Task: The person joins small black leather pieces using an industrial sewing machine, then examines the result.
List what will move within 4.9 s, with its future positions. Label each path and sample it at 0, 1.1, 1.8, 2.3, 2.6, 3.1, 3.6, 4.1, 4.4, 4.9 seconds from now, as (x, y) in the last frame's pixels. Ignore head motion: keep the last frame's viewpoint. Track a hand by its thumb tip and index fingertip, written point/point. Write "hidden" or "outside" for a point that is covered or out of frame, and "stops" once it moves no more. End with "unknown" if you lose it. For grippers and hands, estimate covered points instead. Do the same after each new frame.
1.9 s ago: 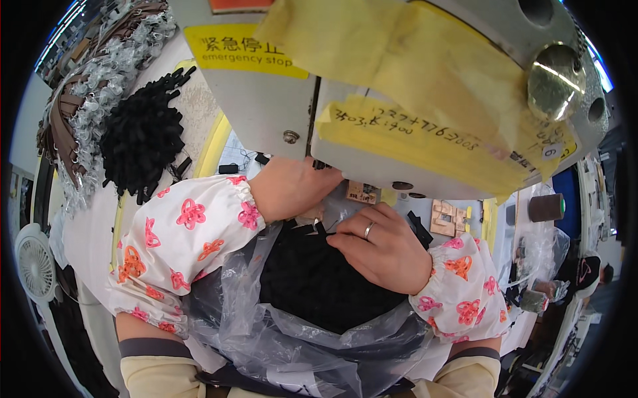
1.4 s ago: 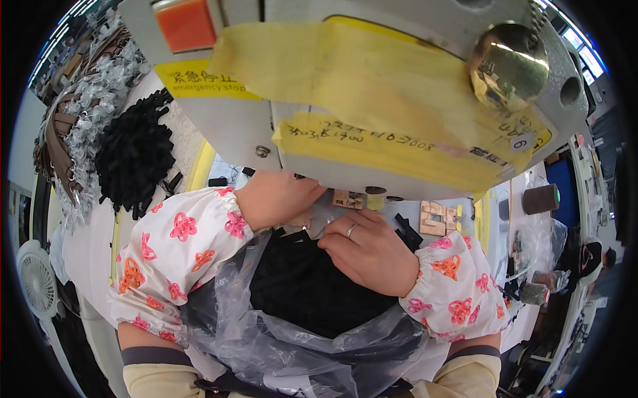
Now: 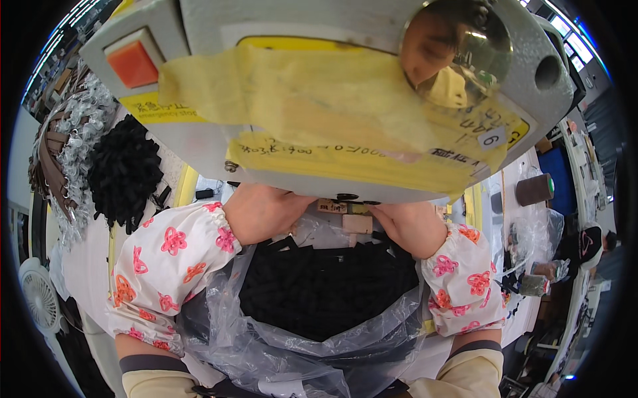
right hand: (376, 209)/(371, 197) (361, 208)/(349, 196) (360, 204)/(346, 193) (371, 202)/(352, 189) (370, 207)/(357, 187) (373, 202)/(351, 189) (368, 210)/(351, 198) (333, 259)/(322, 246) (325, 258)/(316, 250) (348, 230)/(348, 218)

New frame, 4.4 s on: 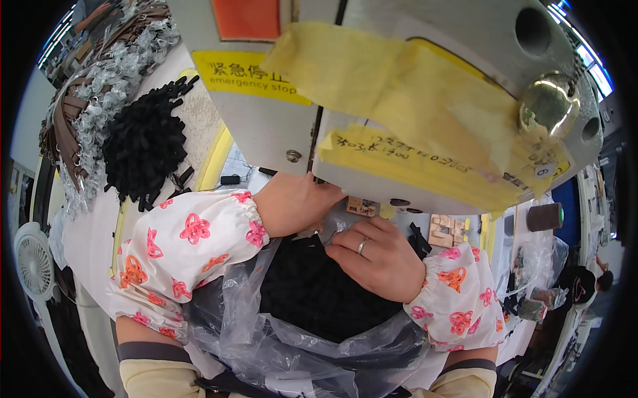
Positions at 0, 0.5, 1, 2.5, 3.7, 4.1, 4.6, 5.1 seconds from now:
left hand: (327, 196)/(335, 185) (324, 192)/(333, 180) (319, 203)/(341, 184) (315, 209)/(354, 197) (332, 205)/(345, 189) (315, 205)/(342, 184) (317, 195)/(344, 179) (311, 210)/(343, 184)
right hand: (343, 259)/(336, 250) (370, 234)/(371, 222) (403, 213)/(404, 196) (383, 212)/(382, 200) (383, 213)/(377, 194) (386, 209)/(378, 197) stops

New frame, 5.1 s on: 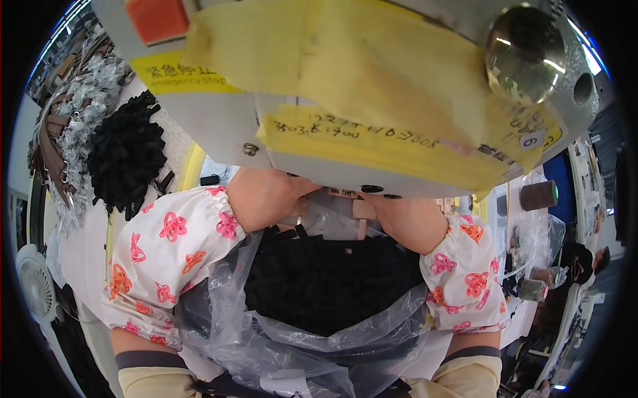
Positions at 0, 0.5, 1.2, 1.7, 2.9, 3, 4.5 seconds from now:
left hand: (294, 204)/(324, 175) (288, 187)/(306, 164) (307, 180)/(320, 168) (304, 188)/(318, 171) (302, 195)/(334, 181) (302, 196)/(333, 182) (294, 200)/(325, 170)
right hand: (374, 198)/(359, 185) (377, 209)/(363, 198) (318, 263)/(329, 250) (383, 199)/(379, 190) (367, 200)/(356, 190) (368, 201)/(355, 192) (375, 200)/(368, 182)

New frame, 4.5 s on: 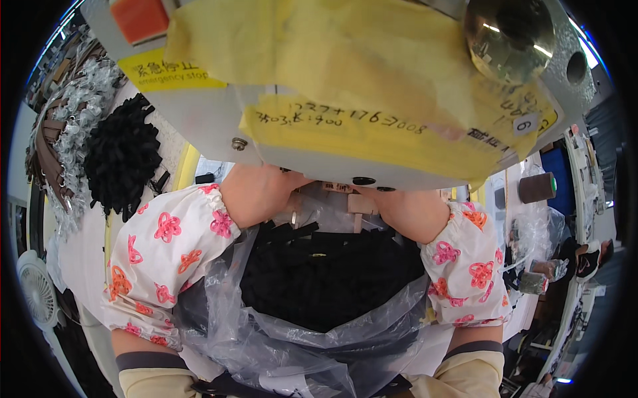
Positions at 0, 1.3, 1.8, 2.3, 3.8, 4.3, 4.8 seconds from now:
left hand: (289, 197)/(319, 165) (260, 172)/(275, 150) (304, 186)/(319, 168) (299, 184)/(306, 170) (304, 185)/(314, 171) (299, 189)/(317, 173) (308, 201)/(337, 189)
right hand: (371, 194)/(363, 177) (372, 219)/(364, 202) (363, 256)/(356, 247) (370, 210)/(367, 199) (391, 196)/(384, 172) (378, 201)/(372, 182) (372, 194)/(373, 187)

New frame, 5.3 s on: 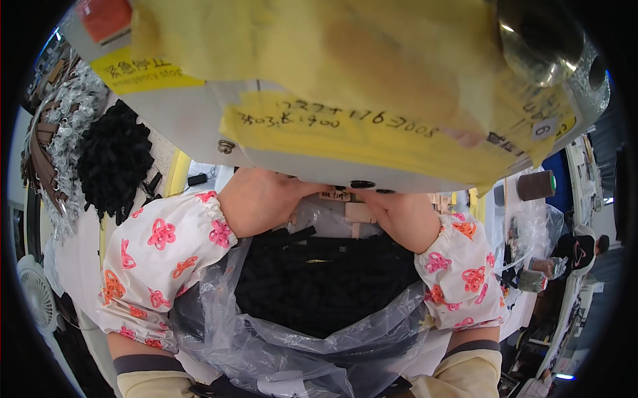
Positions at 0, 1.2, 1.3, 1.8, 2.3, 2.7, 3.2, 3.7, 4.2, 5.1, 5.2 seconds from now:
small black leather strip: hidden hidden hidden hidden hidden (390, 228) (381, 206) hidden hidden hidden hidden
left hand: (294, 196)/(325, 181) (303, 190)/(324, 169) (294, 190)/(320, 167) (289, 191)/(321, 167) (292, 193)/(316, 171) (276, 185)/(291, 166) (262, 182)/(271, 167) (305, 175)/(309, 166) (300, 187)/(313, 167) (312, 200)/(334, 184) (322, 202)/(340, 188)
right hand: (365, 194)/(353, 184) (370, 198)/(354, 184) (370, 196)/(360, 173) (375, 198)/(362, 180) (371, 192)/(354, 179) (405, 233)/(397, 222) (383, 217)/(381, 203) (376, 199)/(373, 175) (380, 204)/(372, 191) (381, 198)/(379, 186) (378, 199)/(376, 186)

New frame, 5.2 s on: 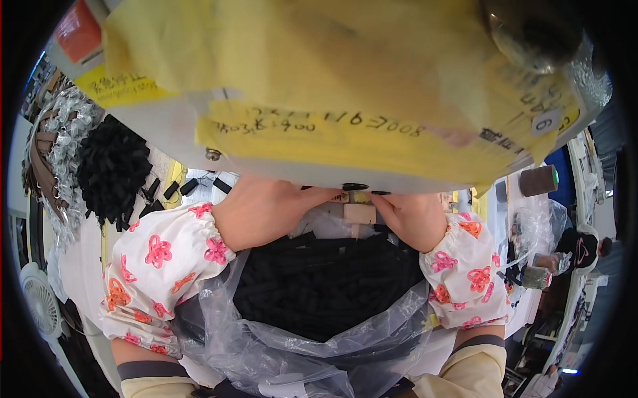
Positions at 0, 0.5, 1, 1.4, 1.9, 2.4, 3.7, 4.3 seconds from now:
left hand: (316, 203)/(335, 189) (305, 199)/(327, 191) (316, 205)/(336, 192) (317, 198)/(328, 186) (286, 187)/(306, 170) (289, 188)/(313, 173) (218, 198)/(225, 174) (347, 320)/(345, 307)
right hand: (374, 199)/(371, 186) (362, 195)/(356, 186) (361, 205)/(353, 187) (361, 199)/(351, 188) (364, 196)/(348, 184) (366, 198)/(350, 188) (370, 223)/(359, 207) (345, 299)/(337, 284)

